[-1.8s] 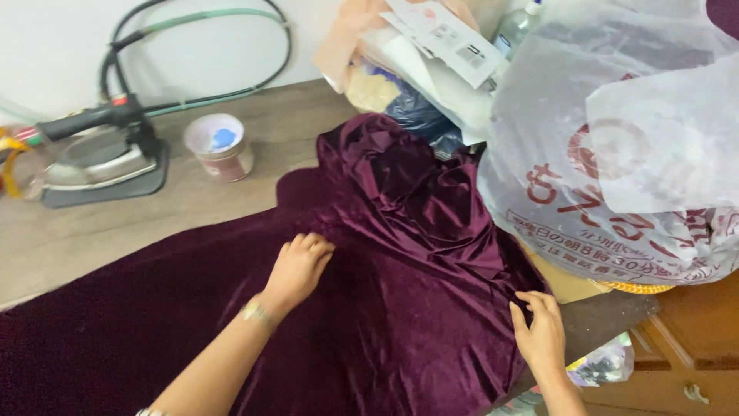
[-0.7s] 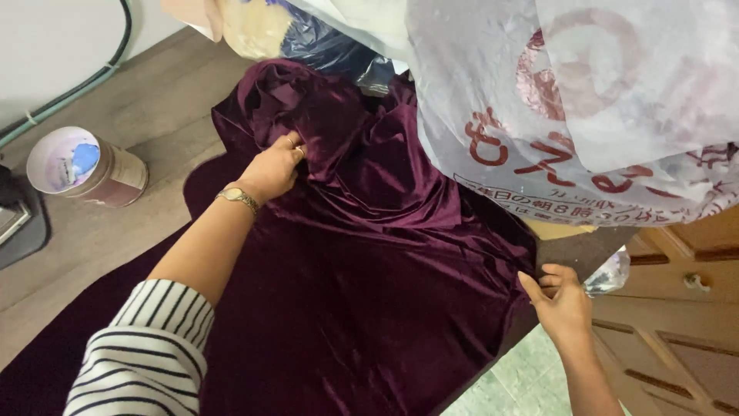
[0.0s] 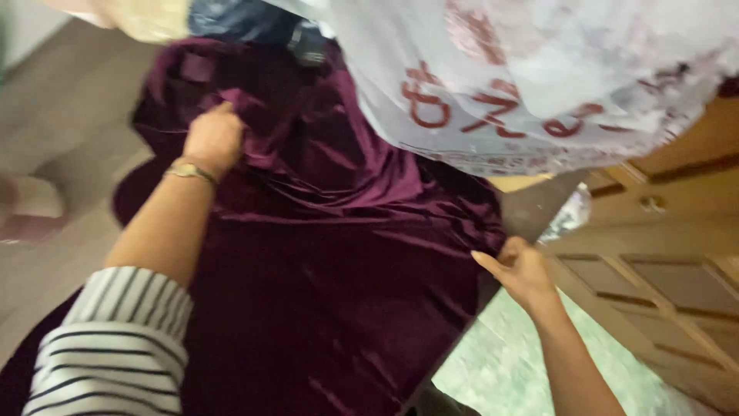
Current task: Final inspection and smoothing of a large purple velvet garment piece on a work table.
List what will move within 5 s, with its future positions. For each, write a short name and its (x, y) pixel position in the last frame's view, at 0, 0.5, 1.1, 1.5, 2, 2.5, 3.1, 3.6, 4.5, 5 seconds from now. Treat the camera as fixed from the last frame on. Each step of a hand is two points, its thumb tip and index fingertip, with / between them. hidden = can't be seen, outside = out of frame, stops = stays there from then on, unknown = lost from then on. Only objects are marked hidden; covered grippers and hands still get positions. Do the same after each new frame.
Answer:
large purple velvet fabric: (300, 266) (294, 263) (299, 263) (294, 264) (297, 267) (298, 267) (252, 323) (207, 381) outside outside
left hand: (233, 128)/(236, 130) (245, 131)/(251, 112) (259, 130)/(260, 123) (260, 132)/(263, 127) (257, 126)/(262, 115) (258, 111)/(256, 102) (204, 272)/(187, 239) (223, 415)/(176, 406) outside outside
right hand: (478, 256)/(502, 261) (482, 261)/(505, 271) (480, 259)/(490, 266) (466, 262)/(487, 266) (481, 260)/(493, 257) (481, 264)/(498, 258) (488, 261)/(481, 239) (364, 274)/(352, 238) (230, 357)/(209, 336) outside

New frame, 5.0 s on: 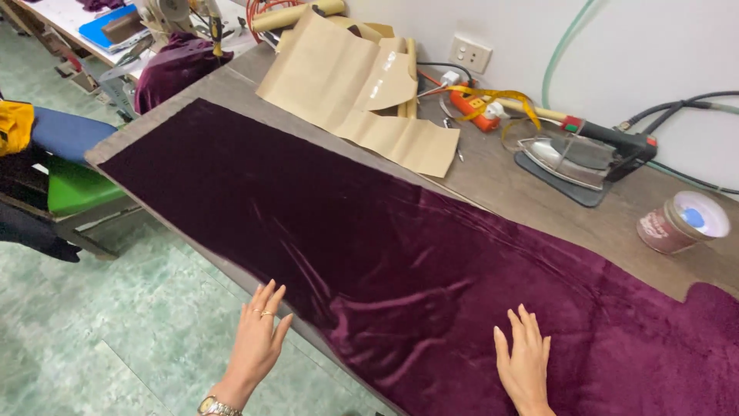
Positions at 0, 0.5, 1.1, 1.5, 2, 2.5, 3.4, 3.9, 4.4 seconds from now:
large purple velvet fabric: (421, 283) (375, 252) (360, 230) (360, 223) (376, 226) (328, 207) (283, 197) (294, 201) (279, 206)
left hand: (291, 317)/(285, 288) (308, 243)/(314, 228) (345, 208)/(355, 200) (356, 191)/(367, 182) (359, 194)/(370, 187) (298, 169)/(302, 166) (228, 137)/(234, 131) (200, 119)/(208, 107) (208, 118)/(218, 102)
right hand: (498, 333)/(509, 313) (434, 259)/(429, 248) (399, 219)/(391, 216) (404, 200)/(398, 196) (434, 207)/(427, 202) (360, 192)/(352, 189) (333, 183)/(333, 179) (279, 242)/(282, 238) (252, 287)/(263, 297)

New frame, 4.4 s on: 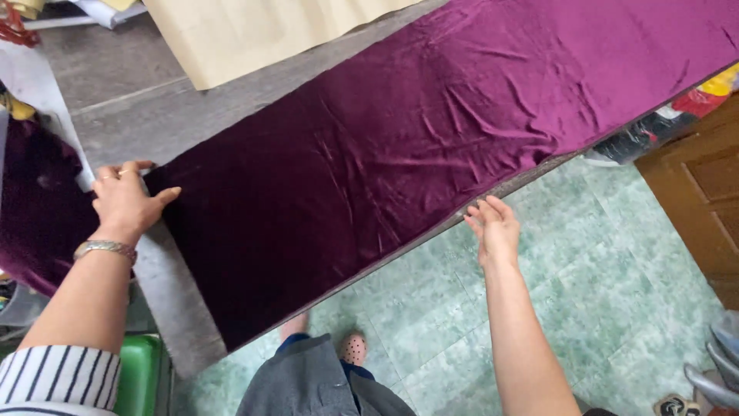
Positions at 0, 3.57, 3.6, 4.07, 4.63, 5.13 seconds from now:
large purple velvet fabric: (421, 133) (453, 94) (446, 90) (345, 163) (349, 155) (446, 103)
right hand: (480, 201)/(486, 198) (327, 272)/(333, 278) (321, 275)/(329, 280) (320, 277)/(320, 295) (323, 279)/(327, 291) unknown

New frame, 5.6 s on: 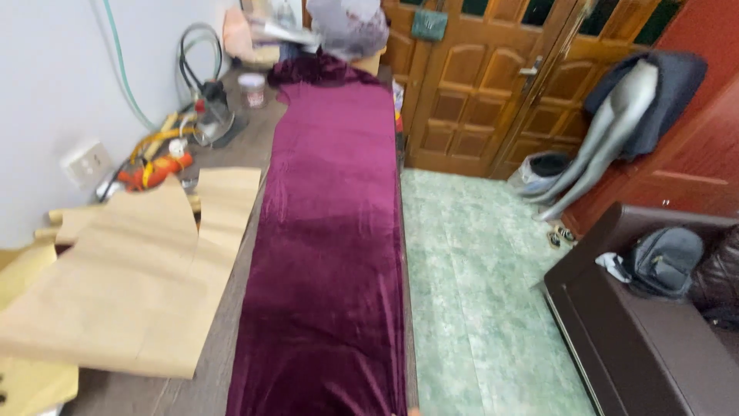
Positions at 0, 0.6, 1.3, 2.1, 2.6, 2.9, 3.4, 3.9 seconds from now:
large purple velvet fabric: (331, 220) (326, 334) (328, 289) (282, 201) stops
left hand: (248, 383)/(231, 392) outside outside unknown
right hand: (391, 391)/(399, 390) (400, 405)/(412, 413) (418, 390)/(428, 398) (499, 286)/(500, 291) (470, 174)/(469, 181) (467, 129)/(467, 136) (449, 75)/(449, 81) (381, 53)/(382, 57)

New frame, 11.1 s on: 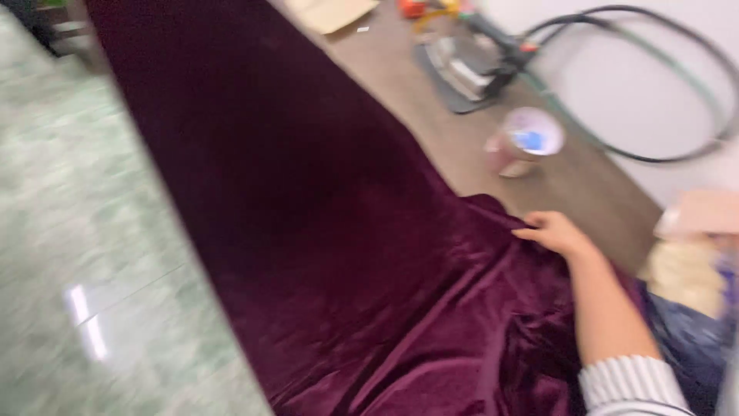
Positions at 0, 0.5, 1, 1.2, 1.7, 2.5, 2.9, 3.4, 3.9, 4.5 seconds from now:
large purple velvet fabric: (329, 220) (333, 213) (351, 250) (350, 249) (348, 243) (353, 245) (359, 245) (353, 245) (370, 255) (376, 271)
right hand: (513, 235)/(520, 228) (526, 210)/(529, 200) (560, 251)/(584, 238) (556, 265)/(593, 242) (560, 265)/(579, 243) (566, 253)/(605, 227) (564, 266)/(589, 246) (569, 256)/(597, 229) (444, 291)/(467, 269) (415, 384)/(442, 363)

